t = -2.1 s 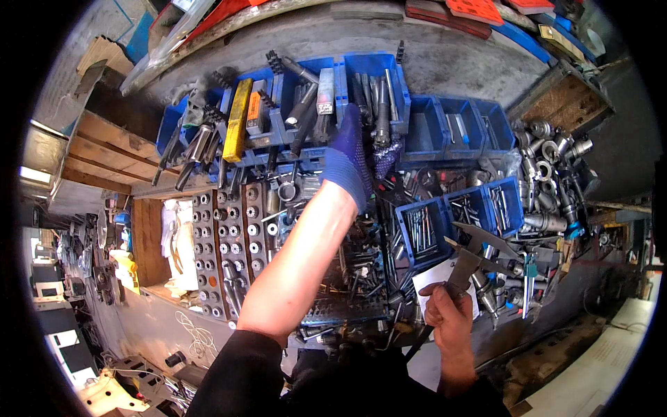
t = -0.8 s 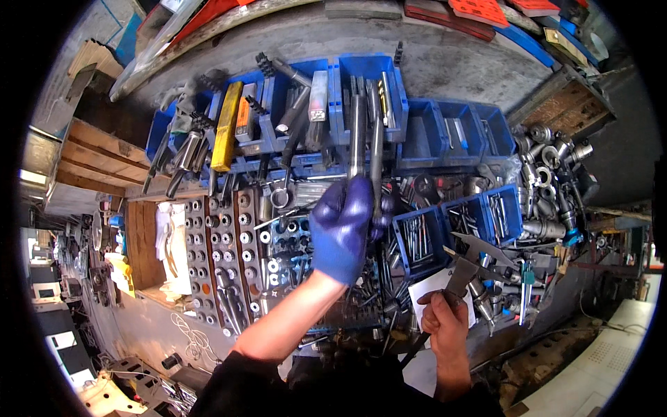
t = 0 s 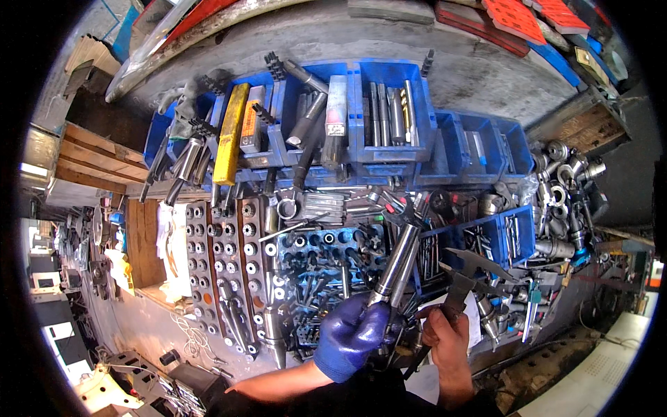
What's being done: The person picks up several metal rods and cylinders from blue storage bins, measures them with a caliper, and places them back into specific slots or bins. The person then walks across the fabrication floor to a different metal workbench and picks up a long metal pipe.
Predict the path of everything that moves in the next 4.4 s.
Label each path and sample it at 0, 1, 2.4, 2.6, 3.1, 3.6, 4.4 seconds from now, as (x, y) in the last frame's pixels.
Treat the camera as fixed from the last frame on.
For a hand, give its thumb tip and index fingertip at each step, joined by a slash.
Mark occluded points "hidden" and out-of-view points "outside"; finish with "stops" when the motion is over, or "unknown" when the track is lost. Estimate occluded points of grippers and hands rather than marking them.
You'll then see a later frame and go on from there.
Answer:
steel vernier caliper: (459, 291) (458, 292) (456, 327) (447, 328) (429, 333) (421, 337) (428, 344)
long tapered steel tool bar: (404, 273) (400, 218) hidden hidden hidden hidden hidden
thick shiny steel tool bar: (394, 266) (387, 203) hidden hidden hidden hidden hidden
left hand: (383, 312)/(388, 307) (376, 259)/(387, 253) (360, 260)/(364, 242) (353, 273)/(357, 252) (347, 276)/(353, 252) (343, 275)/(346, 252) (367, 197)/(375, 194)
right hand: (434, 311)/(422, 316) (435, 310)/(421, 315) (430, 340)/(418, 341) (421, 344)/(413, 342) (406, 349)/(399, 344) (402, 354)/(394, 348) (411, 359)/(404, 353)

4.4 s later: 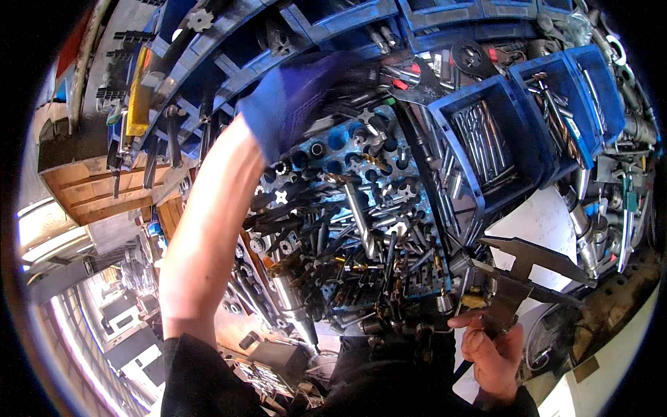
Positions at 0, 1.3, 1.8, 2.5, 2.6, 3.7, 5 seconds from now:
steel vernier caliper: (507, 299) (540, 299) (581, 371) hidden hidden hidden hidden
long tapered steel tool bar: hidden (364, 73) outside hidden hidden outside outside
thick shiny steel tool bar: hidden (337, 77) outside outside outside outside outside
left hand: (341, 70)/(359, 67) (329, 118)/(334, 112) outside outside outside outside outside
right hand: (478, 331)/(468, 317) (502, 340)/(482, 331) outside/(472, 379) outside outside unknown

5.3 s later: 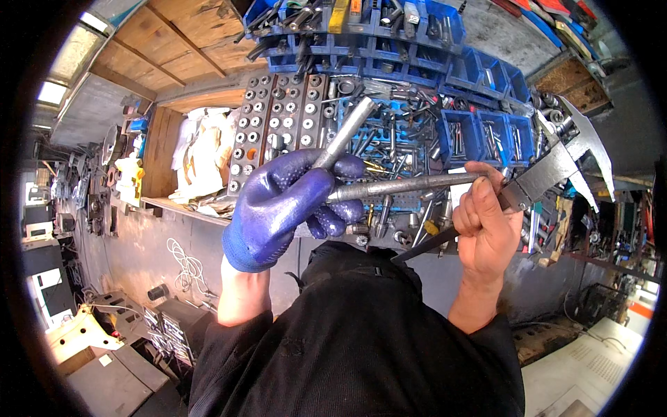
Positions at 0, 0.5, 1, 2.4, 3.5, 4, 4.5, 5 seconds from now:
steel vernier caliper: (530, 183) (540, 187) (576, 196) (590, 334) outside (512, 371) (543, 257) (560, 197)
long tapered steel tool bar: (406, 185) (407, 177) (438, 162) (528, 244) (469, 413) (449, 341) (464, 252) (456, 72)
thick shiny steel tool bar: (343, 139) (341, 125) (373, 94) (531, 157) (491, 398) (448, 335) (462, 244) (448, 67)
left hand: (329, 169)/(348, 163) (322, 155)/(346, 151) (342, 117)/(374, 126) (507, 171)/(517, 186) (477, 409)/(478, 399) (408, 333)/(434, 336) (421, 251)/(445, 249) (452, 80)/(456, 86)
right hand: (484, 178)/(468, 164) (492, 175)/(476, 159) (528, 179)/(509, 160) (573, 301)/(570, 275) outside (495, 352)/(493, 343) (515, 244)/(508, 242) (543, 188)/(528, 185)

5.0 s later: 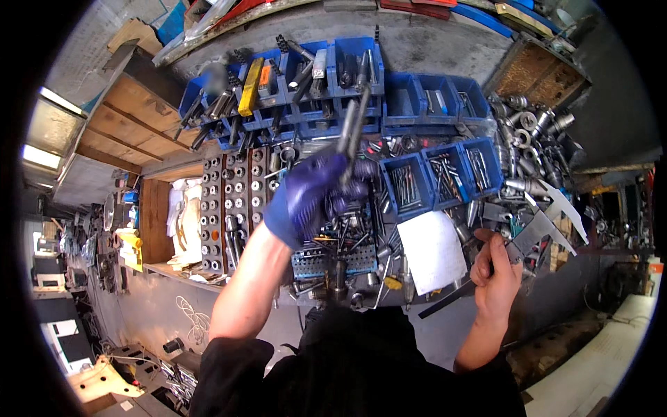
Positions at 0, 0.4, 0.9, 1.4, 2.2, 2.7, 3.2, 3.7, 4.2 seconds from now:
steel vernier caliper: (524, 241) (523, 225) (513, 229) (449, 247) (432, 243) (437, 247) stops
long tapered steel tool bar: (356, 133) (364, 69) (360, 78) stops
thick shiny steel tool bar: (346, 130) (351, 73) (345, 80) stops
left hand: (343, 151)/(361, 150) (355, 52)/(363, 61) (344, 160)/(350, 146) (351, 159)/(356, 136) (353, 180)/(360, 151) (349, 183)/(361, 156) (341, 179)/(346, 151) (301, 157)/(312, 143) (326, 144)/(322, 139)
right hand: (498, 236)/(481, 234) (502, 223)/(487, 225) (489, 231)/(477, 235) (426, 256)/(423, 261) (409, 255)/(405, 257) (413, 262)/(410, 259) (412, 259)/(410, 257) stops

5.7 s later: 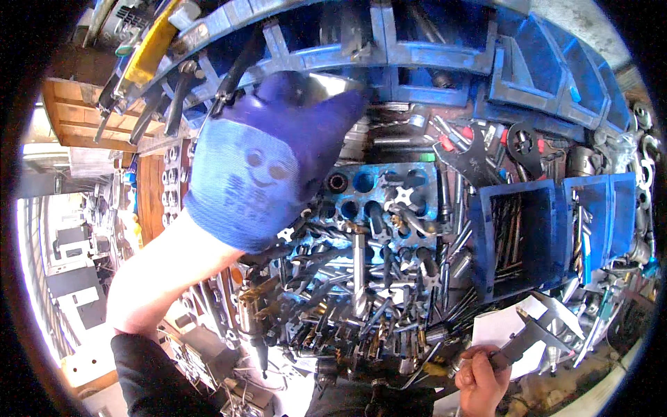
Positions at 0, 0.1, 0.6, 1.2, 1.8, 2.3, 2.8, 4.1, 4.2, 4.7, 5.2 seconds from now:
steel vernier caliper: (514, 348) (513, 348) (513, 348) (513, 345) (517, 341) (511, 344) (511, 340) (506, 338) stops
translucent plastic tool case with teal label: (327, 88) (331, 72) (346, 107) (340, 91) (357, 81) (357, 81) (357, 81) hidden hidden hidden hidden
large dark drill bit: (236, 75) (236, 75) (236, 75) (236, 75) (236, 75) (236, 75) (236, 75) (229, 66) (224, 69) (244, 78) (261, 70)
left hand: (320, 124)/(349, 94) (326, 114)/(355, 79) (327, 163)/(358, 129) (334, 147)/(356, 127) (326, 170)/(335, 146) (386, 80)/(339, 88) (329, 76)/(343, 79) (218, 79)/(249, 92) (210, 86)/(241, 98) (241, 114)/(246, 117) (254, 122)/(254, 100)
right hand: (479, 353)/(469, 352) (478, 353)/(468, 353) (477, 354)/(468, 354) (479, 353)/(470, 351) (481, 347)/(471, 348) (479, 346)/(476, 350) stops

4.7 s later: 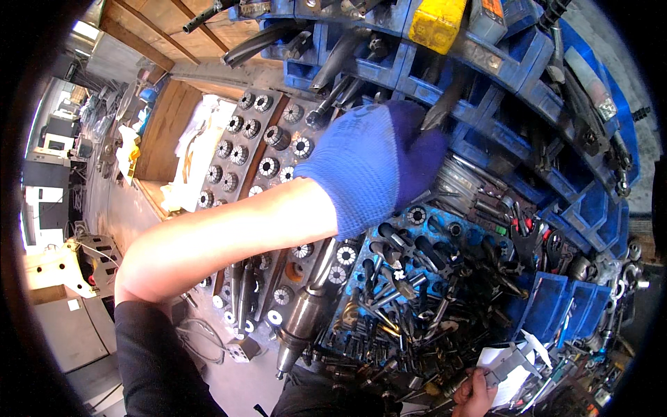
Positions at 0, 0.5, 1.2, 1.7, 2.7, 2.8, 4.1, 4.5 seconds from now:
steel vernier caliper: (499, 371) (498, 371) (501, 375) (503, 378) (503, 370) (499, 376) (504, 353) (502, 351)
large dark drill bit: (443, 104) (459, 108) (459, 108) (459, 108) (459, 108) (459, 108) (459, 108) hidden
slim steel boring bar: (441, 133) (441, 133) (441, 133) (441, 133) (367, 176) (374, 190) outside outside
left hand: (437, 142)/(417, 136) (443, 157)/(434, 127) (351, 205)/(384, 169) (390, 150)/(409, 130) (330, 200)/(329, 222) (331, 237)/(338, 247) outside unknown
right hand: (478, 369)/(476, 376) (478, 370)/(475, 375) (482, 372)/(475, 383) (482, 375)/(475, 373) (482, 369)/(477, 373) (479, 372)/(474, 378) (482, 355)/(473, 357) (483, 353)/(472, 356)

